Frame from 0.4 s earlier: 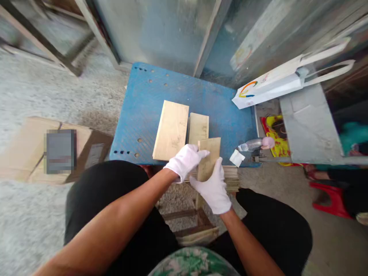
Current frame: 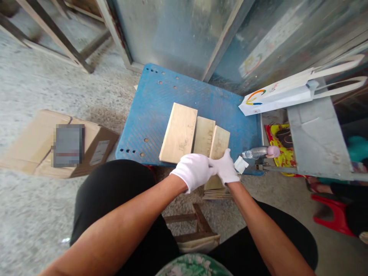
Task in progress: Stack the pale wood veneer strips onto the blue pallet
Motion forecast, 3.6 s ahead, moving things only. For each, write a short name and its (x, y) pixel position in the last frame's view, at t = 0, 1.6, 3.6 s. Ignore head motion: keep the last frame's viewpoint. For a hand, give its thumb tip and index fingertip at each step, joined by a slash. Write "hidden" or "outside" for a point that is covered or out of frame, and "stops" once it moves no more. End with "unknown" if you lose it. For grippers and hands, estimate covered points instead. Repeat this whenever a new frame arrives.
left hand: (216, 170)/(204, 169) (205, 211)/(210, 203) unknown

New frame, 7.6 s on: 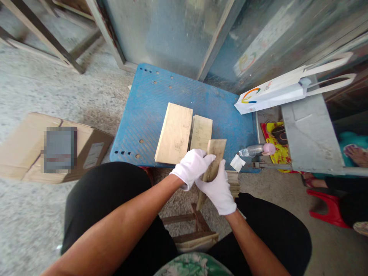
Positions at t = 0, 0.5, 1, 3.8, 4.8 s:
pale wood veneer strip: (213, 165) (210, 139) (201, 136) stops
left hand: (213, 156)/(205, 165) (210, 177)/(201, 174) (201, 212)/(208, 197) unknown
right hand: (196, 178)/(225, 161) (200, 144)/(221, 138) (191, 139)/(217, 133) (210, 191)/(218, 183) (209, 193)/(210, 192)

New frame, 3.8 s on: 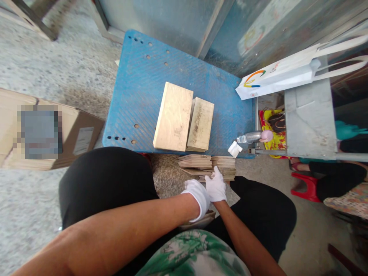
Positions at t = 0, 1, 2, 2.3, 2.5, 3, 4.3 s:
pale wood veneer strip: hidden (204, 178) (217, 169) (216, 164) (217, 157) (217, 125) (201, 123)
right hand: (207, 176)/(215, 168) (207, 178)/(208, 176) (221, 170)/(229, 156) unknown

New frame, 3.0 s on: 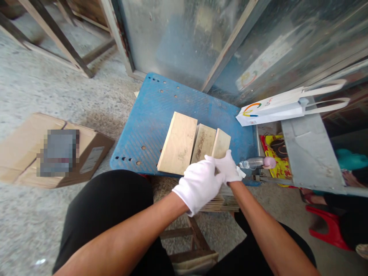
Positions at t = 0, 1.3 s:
pale wood veneer strip: (220, 150) (205, 147)
left hand: (223, 175)/(213, 169) (209, 213)/(212, 202)
right hand: (207, 155)/(228, 147) (193, 143)/(217, 140)

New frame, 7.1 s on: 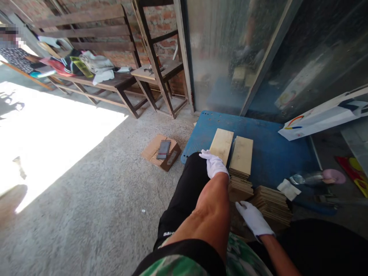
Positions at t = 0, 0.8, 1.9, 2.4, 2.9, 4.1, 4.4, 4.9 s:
pale wood veneer strip: (237, 198) (237, 198) (237, 198) (237, 198) (239, 192) (233, 191) (253, 178) (254, 173)
left hand: (209, 162)/(210, 152) (211, 163)/(213, 154) (233, 176)/(230, 173) unknown
right hand: (237, 203)/(238, 203) (237, 204)/(237, 204) (245, 205)/(248, 199) (251, 201)/(256, 189) (248, 198)/(254, 191) (243, 190)/(239, 191) (264, 171)/(254, 174) (268, 162)/(258, 166)

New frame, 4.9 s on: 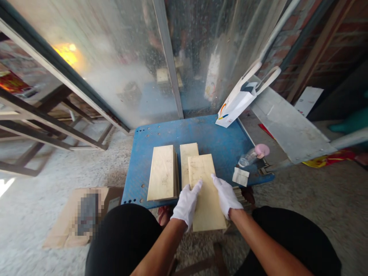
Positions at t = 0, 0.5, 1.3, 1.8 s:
pale wood veneer strip: (206, 192) (189, 170) (193, 164) (195, 163)
left hand: (200, 181)/(201, 184) (179, 160)/(181, 167) (187, 158)/(184, 162) (188, 161)/(179, 159)
right hand: (212, 175)/(208, 178) (203, 176)/(201, 180) (195, 184)/(194, 189) (194, 187)/(192, 190)

